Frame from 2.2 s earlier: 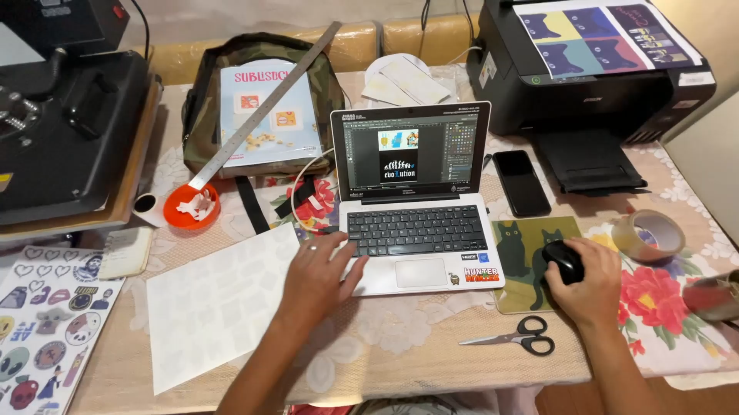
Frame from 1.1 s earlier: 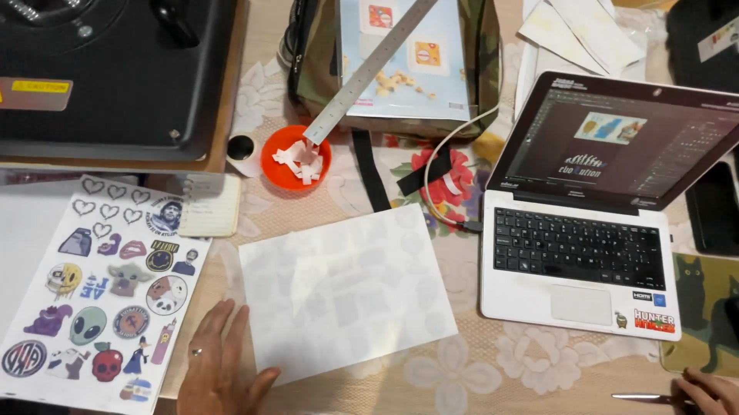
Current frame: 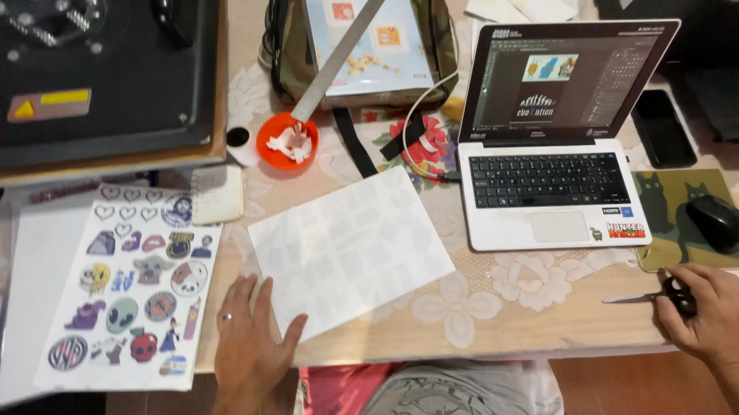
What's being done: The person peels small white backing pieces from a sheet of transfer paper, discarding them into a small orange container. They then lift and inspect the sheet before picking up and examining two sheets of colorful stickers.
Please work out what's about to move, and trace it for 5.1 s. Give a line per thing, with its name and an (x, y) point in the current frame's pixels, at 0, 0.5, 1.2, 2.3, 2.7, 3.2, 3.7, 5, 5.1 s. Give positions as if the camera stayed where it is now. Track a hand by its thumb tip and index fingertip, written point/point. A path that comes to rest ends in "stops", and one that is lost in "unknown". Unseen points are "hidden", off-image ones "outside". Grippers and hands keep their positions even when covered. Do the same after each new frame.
small white tape strip: hidden hidden hidden (312, 150) (368, 145) (372, 170) (379, 178) (501, 203) (500, 212)
left hand: (302, 317)/(267, 281) (290, 306)/(260, 279) (301, 145)/(298, 141) (320, 134)/(321, 130) (358, 143)/(369, 143) (364, 176)/(383, 187) (369, 177)/(384, 188) (393, 143)/(393, 128) (360, 186)/(354, 166)
right hand: (662, 295)/(669, 266) (651, 292)/(670, 264) (504, 272)/(514, 262) (398, 208)/(391, 188) (376, 160)/(366, 139) (402, 167)/(380, 169) (397, 180)/(380, 175) (516, 196)/(508, 194) (510, 205)/(499, 204)

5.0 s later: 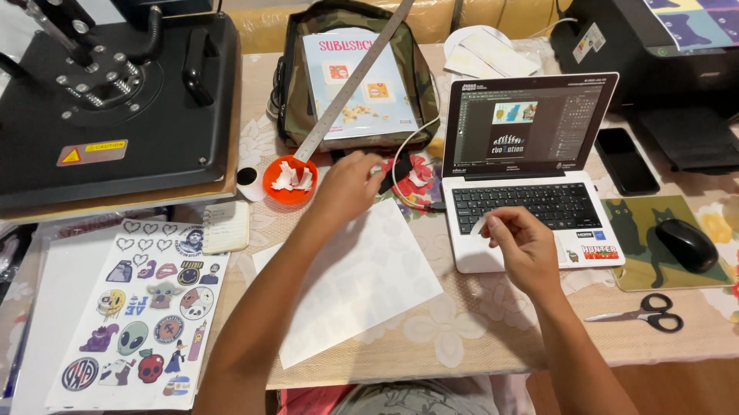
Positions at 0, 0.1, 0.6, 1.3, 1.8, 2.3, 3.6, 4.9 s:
white transfer paper sheet: (346, 280) (346, 280) (348, 280) (349, 276) (350, 259) (335, 210) (345, 174) (352, 178)
small white tape strip: (479, 226) (480, 235) (449, 241) (406, 206) (401, 199) (397, 144) (434, 133) (442, 146)
left hand: (382, 177)/(382, 165) (353, 216)/(349, 199) (338, 262)/(326, 228) (340, 264)/(328, 226) (335, 252)/(333, 234) (300, 203)/(315, 202) (301, 213)/(309, 210) (315, 219)/(324, 220)
right hand: (492, 220)/(485, 218) (488, 228)/(479, 227) (458, 235)/(446, 238) (415, 205)/(396, 224) (406, 185)/(383, 191) (414, 124)/(387, 120) (442, 136)/(437, 129) (426, 154)/(440, 138)

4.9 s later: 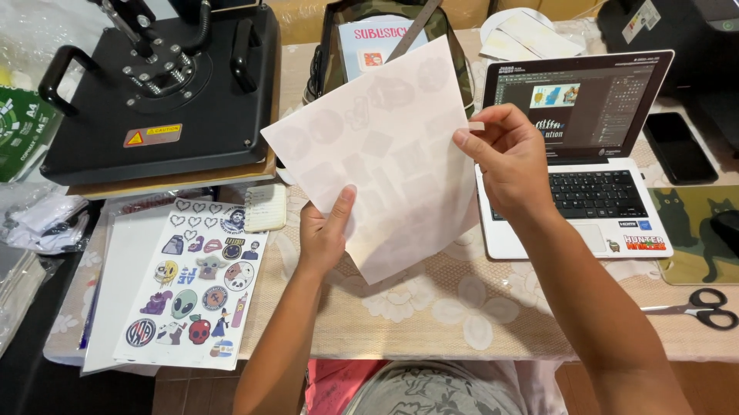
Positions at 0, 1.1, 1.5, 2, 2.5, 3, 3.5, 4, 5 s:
white transfer paper sheet: (383, 159) (389, 176) (389, 175) (394, 179) (390, 234) (393, 264) (400, 273) stops
small white tape strip: (473, 126) (479, 150) hidden hidden hidden hidden hidden hidden hidden
left hand: (346, 199)/(355, 200) (350, 185)/(361, 195) (350, 184)/(359, 196) (353, 191)/(362, 201) (351, 223)/(354, 225) (347, 252)/(326, 247) (327, 167)/(328, 166) (321, 164)/(322, 171) (393, 207)/(403, 203)
right hand: (457, 134)/(472, 118) (490, 152)/(482, 135) (475, 159)/(478, 132) (474, 171)/(485, 128) (445, 196)/(448, 173) (436, 247)/(447, 213) (445, 244)/(452, 219) (444, 244)/(446, 227) (409, 208)/(402, 202)

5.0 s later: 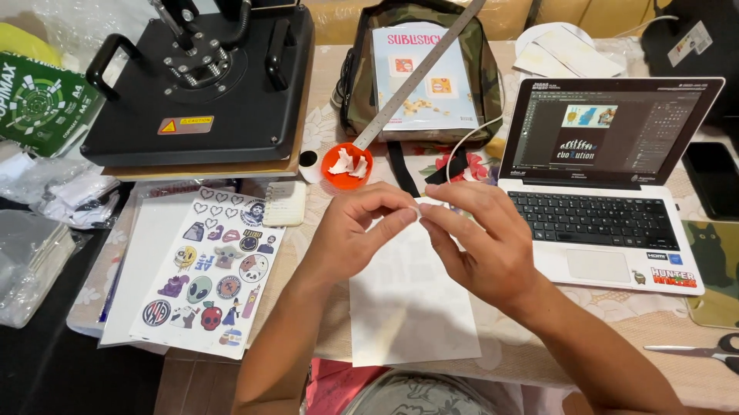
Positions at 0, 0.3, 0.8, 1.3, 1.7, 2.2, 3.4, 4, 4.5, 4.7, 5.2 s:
small white tape strip: (418, 212) (417, 227) (429, 233) (427, 236) (447, 232) (549, 225) (512, 238) (443, 171) (429, 181) (427, 183) (428, 189)
left hand: (412, 214)/(422, 211) (409, 232)/(427, 227) (421, 240)/(436, 234) (421, 236)/(430, 237) (439, 232)/(450, 235) (461, 173)/(463, 173) (406, 216)/(416, 198) (422, 210)/(425, 199) (417, 207)/(414, 187) (416, 207)/(413, 189) (417, 204)/(422, 193)
right hand: (428, 216)/(422, 210) (433, 226)/(419, 229) (447, 232)/(432, 234) (439, 238)/(427, 235) (455, 230)/(451, 226) (568, 211)/(563, 208) (526, 230)/(517, 227) (449, 160)/(445, 154) (441, 177)/(433, 171) (437, 179)/(429, 174) (438, 184)/(427, 182)

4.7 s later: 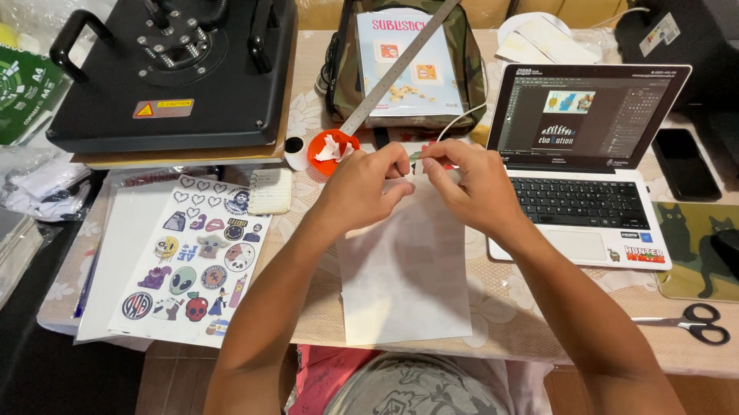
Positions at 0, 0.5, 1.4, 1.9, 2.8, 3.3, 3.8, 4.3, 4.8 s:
white transfer paper sheet: (404, 256) (404, 257) (401, 261) (399, 267) (412, 242) (403, 203) (397, 144) (380, 149) (354, 155)
small white tape strip: (418, 166) (419, 172) (416, 182) hidden hidden hidden hidden hidden hidden
left hand: (407, 191)/(404, 173) (408, 187)/(414, 177) (405, 188)/(413, 186) (411, 194)/(416, 194) (364, 185)/(359, 169) (349, 149)/(347, 143) (335, 152)/(332, 149) (319, 149)/(313, 147) (280, 150)/(274, 149)
right hand: (429, 162)/(420, 157) (430, 167)/(418, 165) (425, 186)/(419, 175) (427, 202)/(418, 171) (455, 171)/(456, 140) (463, 170)/(469, 160) (448, 171)/(456, 151) (462, 165)/(462, 150) (448, 194)/(450, 157)

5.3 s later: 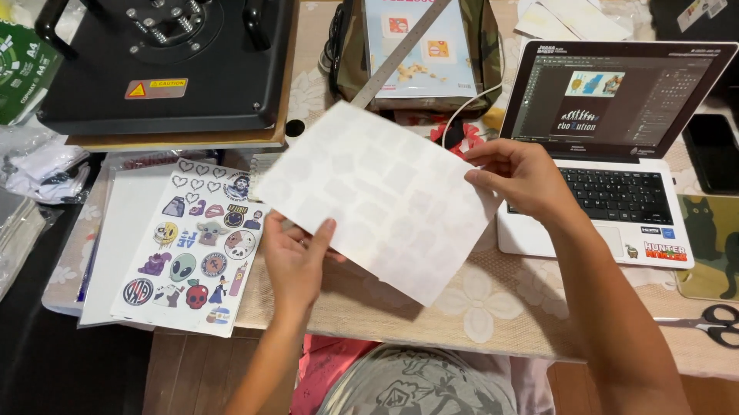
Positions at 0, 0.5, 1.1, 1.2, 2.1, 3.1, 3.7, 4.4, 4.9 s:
white transfer paper sheet: (381, 201) (388, 227) (384, 237) stops
small white tape strip: hidden hidden hidden hidden (342, 141) (388, 175) (407, 191) (440, 181) (486, 244)
small white backing piece: hidden hidden hidden hidden hidden hidden hidden (419, 189) (347, 110)
left hand: (328, 226)/(301, 217) (349, 291)/(327, 297) (343, 146)/(347, 149) (343, 141)/(345, 150) (335, 140)/(338, 134) (384, 181)/(383, 164) (403, 198)/(390, 180) (403, 194)/(394, 183) (336, 114)/(340, 107)
right hand: (467, 182)/(465, 158) (446, 190)/(438, 177) (447, 198)/(435, 184) (449, 200)/(439, 191) (437, 194)/(426, 189) (398, 182)/(391, 176) (414, 195)/(406, 191) (461, 172)/(454, 166) (496, 236)/(490, 231)

